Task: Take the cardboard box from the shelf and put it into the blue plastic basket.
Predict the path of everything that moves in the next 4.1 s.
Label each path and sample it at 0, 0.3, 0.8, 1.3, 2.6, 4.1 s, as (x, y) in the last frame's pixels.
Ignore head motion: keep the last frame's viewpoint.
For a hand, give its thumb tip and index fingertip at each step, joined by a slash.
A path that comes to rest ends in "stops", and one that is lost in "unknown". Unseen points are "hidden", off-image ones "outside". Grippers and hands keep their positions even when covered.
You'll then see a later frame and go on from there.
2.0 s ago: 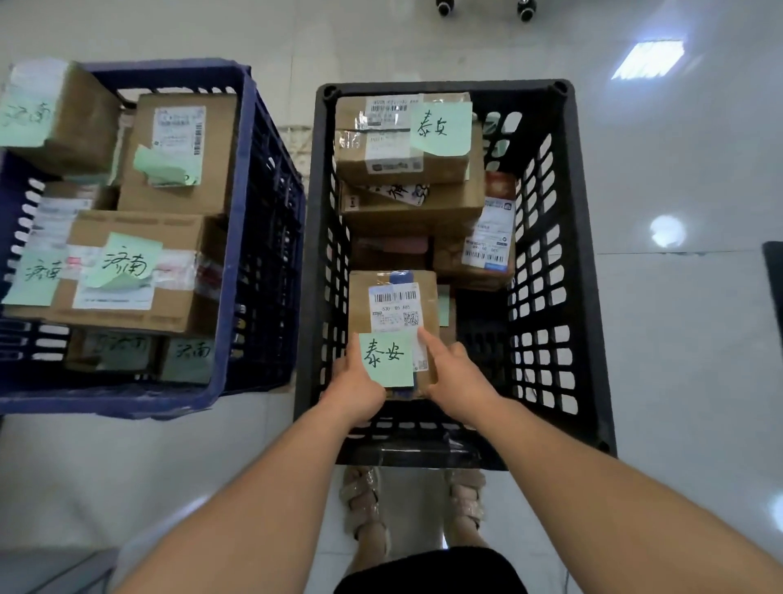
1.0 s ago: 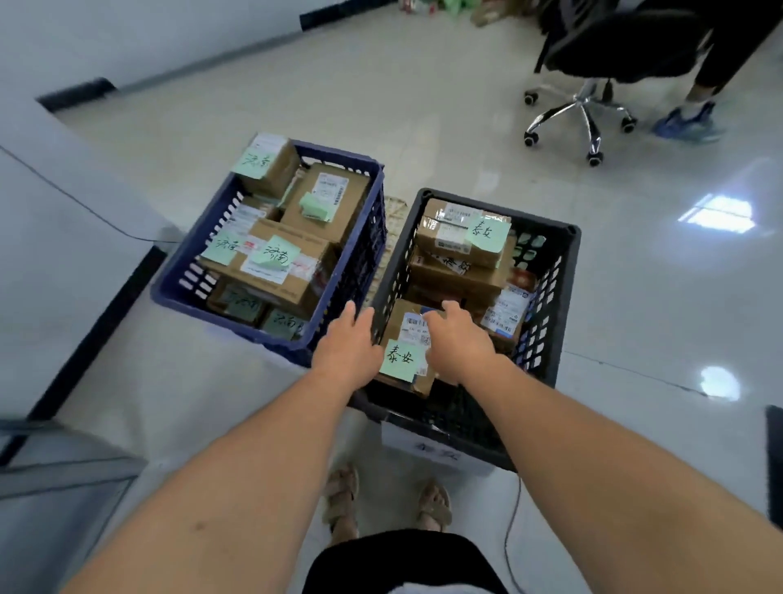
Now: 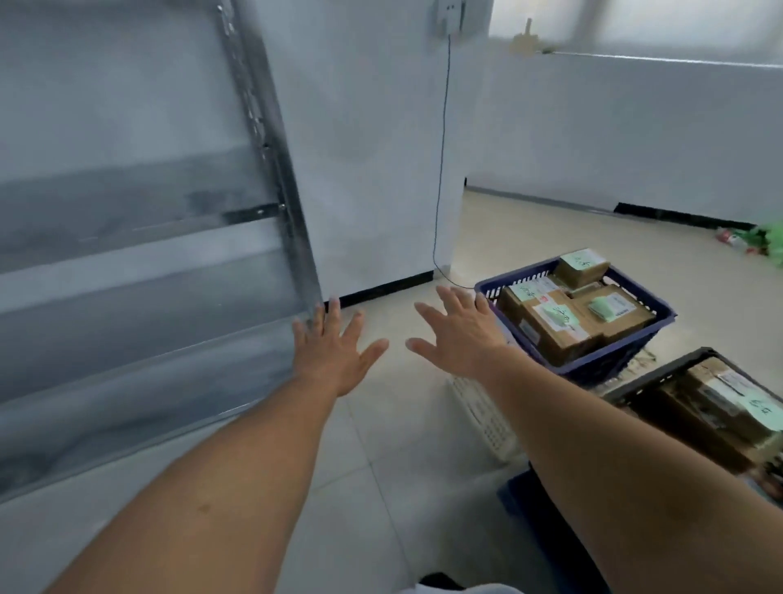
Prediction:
left hand: (384, 339)/(359, 304) (176, 371)/(146, 336) outside outside outside outside
right hand: (405, 336)/(416, 297) (198, 368)/(217, 325) outside outside outside outside

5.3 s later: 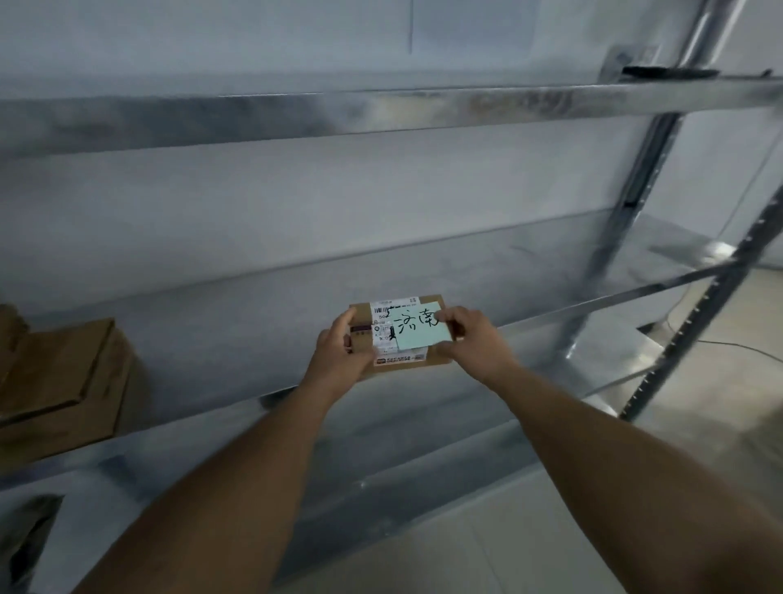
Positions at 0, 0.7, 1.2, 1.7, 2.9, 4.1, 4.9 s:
small cardboard box with green 济南 note: (399, 333) outside outside outside outside outside outside
left hand: (377, 352)/(355, 306) (738, 384)/(728, 319) outside outside outside outside outside
right hand: (435, 349)/(433, 319) outside outside outside outside outside outside

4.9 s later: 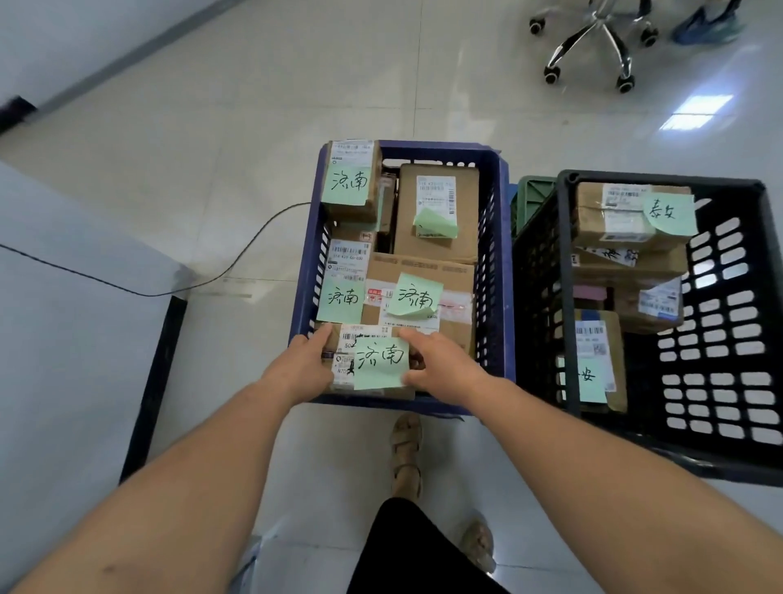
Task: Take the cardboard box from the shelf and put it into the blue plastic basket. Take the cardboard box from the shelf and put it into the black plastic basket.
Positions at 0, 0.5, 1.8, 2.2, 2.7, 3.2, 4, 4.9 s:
small cardboard box with green 济南 note: (371, 358) (401, 275) (420, 174) (420, 174) (420, 174) hidden hidden hidden
left hand: (333, 371)/(335, 326) (363, 294)/(358, 233) (391, 231)/(384, 188) (330, 407)/(276, 349) outside unknown
right hand: (399, 373)/(395, 321) (439, 291)/(433, 240) (441, 228)/(427, 195) (390, 391)/(348, 343) outside unknown

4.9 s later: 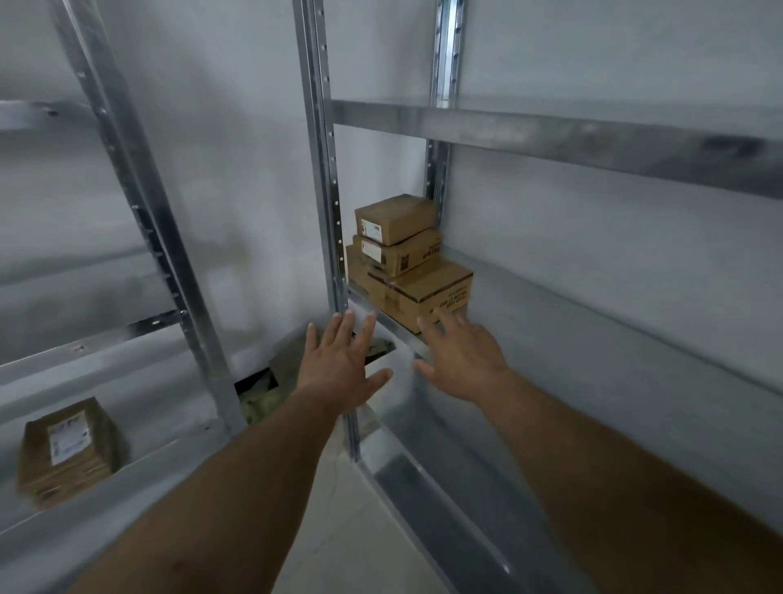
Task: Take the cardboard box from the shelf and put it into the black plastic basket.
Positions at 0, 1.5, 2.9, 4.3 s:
flat cardboard box with red-marked label and green 泰安 note: (395, 218) (427, 208) outside hidden
left hand: (392, 364)/(371, 303) (376, 216)/(385, 199) outside unknown
right hand: (411, 355)/(420, 313) (401, 225)/(417, 207) outside unknown

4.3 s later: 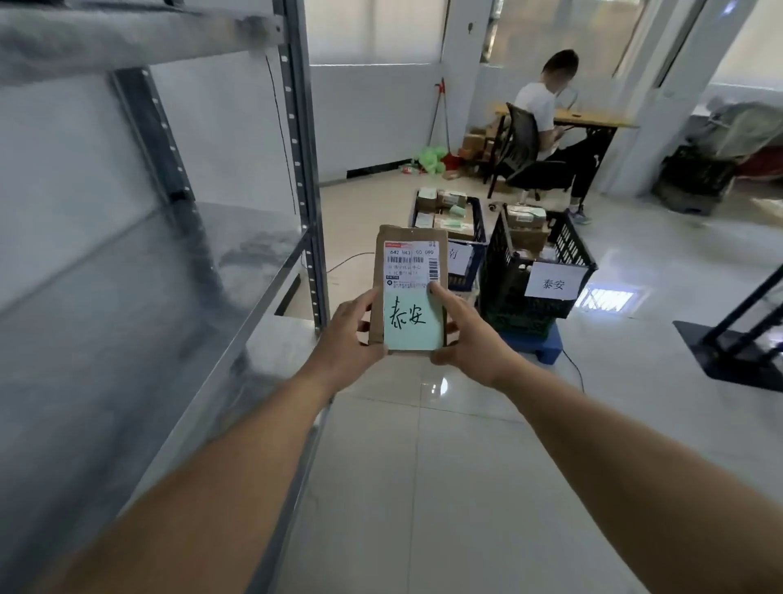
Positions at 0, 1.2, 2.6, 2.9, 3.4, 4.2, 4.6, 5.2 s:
flat cardboard box with red-marked label and green 泰安 note: (410, 289) (582, 207) (562, 200) (546, 224) (525, 244) (521, 246) (521, 246) hidden
left hand: (385, 344)/(381, 283) (564, 229)/(574, 198) (555, 211)/(554, 195) (542, 231)/(538, 218) (524, 251)/(518, 241) (532, 210)/(524, 202) (525, 194)/(510, 185) (494, 199)/(474, 190)
right hand: (432, 358)/(433, 280) (589, 231)/(597, 210) (575, 209)/(572, 197) (560, 233)/(555, 223) (540, 252)/(534, 245) (547, 215)/(538, 209) (537, 195)/(524, 187) (500, 190)/(485, 186)

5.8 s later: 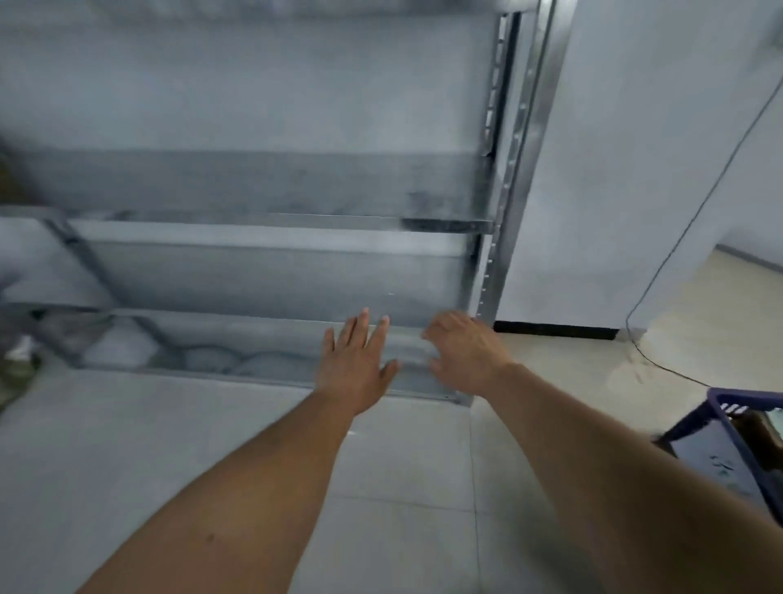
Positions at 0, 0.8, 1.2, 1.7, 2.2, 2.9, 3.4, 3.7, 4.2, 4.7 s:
left hand: (397, 353)/(383, 309) (84, 336)/(51, 311) (14, 279)/outside outside outside outside outside outside outside outside
right hand: (425, 354)/(420, 329) (109, 330)/(102, 313) (27, 268)/(8, 252) outside outside outside outside outside outside outside

